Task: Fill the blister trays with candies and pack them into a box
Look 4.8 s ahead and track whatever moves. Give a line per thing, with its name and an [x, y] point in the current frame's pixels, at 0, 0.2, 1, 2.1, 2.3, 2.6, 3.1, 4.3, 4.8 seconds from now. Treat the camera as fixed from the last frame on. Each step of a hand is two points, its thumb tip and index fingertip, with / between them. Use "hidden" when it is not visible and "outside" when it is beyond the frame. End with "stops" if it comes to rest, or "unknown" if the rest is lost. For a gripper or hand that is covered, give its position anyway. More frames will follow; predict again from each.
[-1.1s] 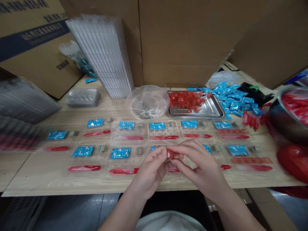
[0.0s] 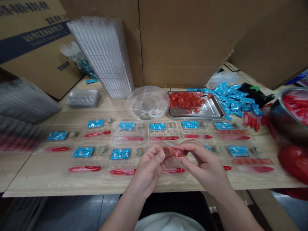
clear blister tray: [172, 163] [172, 163] [172, 163] [172, 163] [172, 163] [155, 148] [155, 149] [161, 155] [163, 151]
small bunch of red candies: [175, 152] [176, 153] [174, 152] [154, 145] [156, 140] [158, 140] [153, 145] [151, 150] [160, 146]
left hand: [166, 152]/[165, 156] [170, 155]/[172, 153] [166, 149]/[170, 151] [151, 167]/[154, 165] [149, 160]/[152, 158] [154, 144]/[152, 143] [140, 148]/[140, 149] [150, 165]/[152, 166] [146, 159]/[146, 160]
right hand: [179, 156]/[175, 149] [178, 156]/[174, 149] [178, 156]/[175, 150] [153, 147]/[150, 146] [160, 140]/[159, 137] [165, 142]/[163, 137] [152, 147]/[149, 146] [151, 147]/[150, 145] [172, 165]/[169, 167]

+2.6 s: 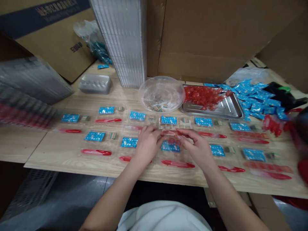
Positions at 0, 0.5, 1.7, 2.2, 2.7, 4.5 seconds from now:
clear blister tray: [173, 140] [173, 141] [173, 148] [176, 145] [175, 144] [195, 125]
small bunch of red candies: [171, 133] [166, 137] [163, 143] [175, 140] [175, 140] hidden
left hand: [166, 136]/[163, 135] [153, 139]/[153, 140] [161, 157]/[163, 157] [158, 151]/[159, 151] [156, 151]/[158, 151] [178, 125]/[177, 125]
right hand: [179, 136]/[177, 131] [165, 139]/[161, 138] [163, 140]/[162, 137] [183, 159]/[180, 160] [184, 154]/[183, 157] outside

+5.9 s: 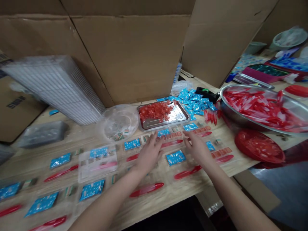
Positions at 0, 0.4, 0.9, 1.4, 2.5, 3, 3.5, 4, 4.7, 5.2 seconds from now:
clear blister tray: hidden hidden [117, 139] [116, 116] [146, 177] stops
red square candy: hidden hidden hidden hidden [151, 161] [153, 168] [149, 172] [149, 178] [151, 166] [149, 165]
left hand: [161, 151]/[165, 138] [161, 151]/[164, 138] [123, 146]/[127, 141] [104, 144]/[97, 136] [142, 185]/[145, 172] [141, 185]/[144, 172] [147, 177]/[151, 175] [154, 178]/[153, 177] [145, 188]/[147, 188] [144, 185]/[149, 181]
right hand: [186, 139]/[184, 133] [183, 140]/[180, 135] [124, 130]/[121, 128] [131, 112]/[128, 111] [155, 161]/[150, 158] [159, 168]/[154, 166] [155, 174]/[156, 169] [156, 179]/[156, 175] [156, 166]/[154, 165] [154, 165]/[151, 165]

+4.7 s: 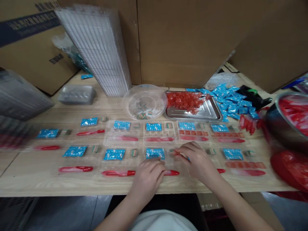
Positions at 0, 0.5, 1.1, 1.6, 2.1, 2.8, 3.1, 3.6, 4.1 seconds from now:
red square candy: hidden hidden hidden [200, 111] [167, 149] [169, 152] stops
red square candy: hidden hidden hidden hidden hidden [193, 106] [178, 129] [161, 152] [163, 159]
left hand: [164, 170]/[166, 171] [164, 167]/[169, 165] [158, 168]/[165, 166] [157, 167]/[165, 165] [159, 167]/[164, 166] [155, 170]/[162, 167] [163, 155]/[165, 147] [162, 152]/[163, 147] [161, 163]/[163, 162]
right hand: [178, 155]/[176, 153] [176, 153]/[173, 152] [196, 111]/[192, 109] [200, 111]/[198, 109] [170, 148]/[168, 148] [192, 107]/[192, 106] [183, 126]/[182, 127] [165, 151]/[167, 152] [167, 163]/[164, 159]

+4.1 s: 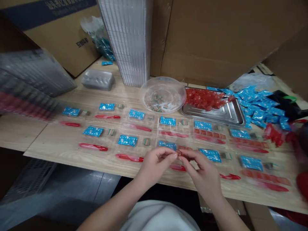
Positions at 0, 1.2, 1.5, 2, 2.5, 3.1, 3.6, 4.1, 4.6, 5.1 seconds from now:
clear blister tray: [172, 157] [172, 157] [172, 157] [172, 157] [172, 157] [172, 157] [172, 157] [172, 157] [181, 156] [214, 162]
red square candy: [193, 148] [193, 148] [193, 148] [193, 148] [193, 148] hidden hidden hidden [212, 157] [243, 166]
red square candy: [185, 147] [185, 147] [185, 147] [185, 147] [185, 147] hidden hidden hidden [201, 154] [233, 163]
red square candy: [179, 153] [177, 147] [177, 147] [177, 147] [177, 147] hidden hidden hidden [189, 151] [224, 161]
red square candy: hidden [212, 106] [199, 115] [169, 147] [171, 146] hidden hidden hidden [178, 148] [214, 158]
red square candy: hidden hidden hidden hidden [207, 104] [179, 139] [172, 157] [163, 146] [165, 145] [200, 155]
left hand: [177, 156]/[178, 156] [168, 162]/[173, 163] [164, 160]/[170, 158] [166, 159]/[170, 160] [166, 159]/[170, 160] [176, 142]/[180, 137] [170, 154]/[166, 151] [161, 160]/[164, 157] [163, 157]/[168, 159] [211, 145]/[211, 146]
right hand: [182, 158]/[180, 154] [209, 112]/[206, 111] [198, 117]/[197, 115] [171, 148]/[171, 146] [205, 105]/[206, 103] [183, 143]/[181, 140] [179, 158]/[173, 152] [166, 144]/[161, 142] [218, 174]/[216, 152] [250, 177]/[245, 168]

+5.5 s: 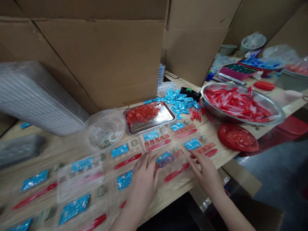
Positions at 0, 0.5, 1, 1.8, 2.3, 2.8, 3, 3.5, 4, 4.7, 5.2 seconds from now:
clear blister tray: [171, 162] [178, 154] [171, 165] stops
clear blister tray: hidden hidden hidden hidden [108, 129] [134, 168] [134, 182] [136, 185] stops
red square candy: [181, 152] [181, 156] [182, 159] stops
red square candy: [176, 155] [176, 159] [177, 163] stops
red square candy: [170, 159] [170, 162] [171, 166] stops
red square candy: [164, 163] [164, 166] [165, 170] stops
red square candy: [158, 167] [158, 170] [158, 174] stops
red square candy: hidden hidden hidden hidden hidden hidden hidden [151, 116] [138, 174] [139, 171] [141, 168]
left hand: [157, 168]/[159, 157] [159, 178]/[149, 164] [167, 153]/[170, 146] [154, 191]/[154, 182] unknown
right hand: [188, 160]/[187, 151] [191, 164]/[191, 158] [212, 167]/[211, 162] [145, 144]/[141, 140] [106, 121]/[105, 119] [137, 158]/[134, 160] [157, 126]/[157, 128] [150, 120]/[151, 121] [135, 172]/[138, 171] [140, 170]/[137, 172] unknown

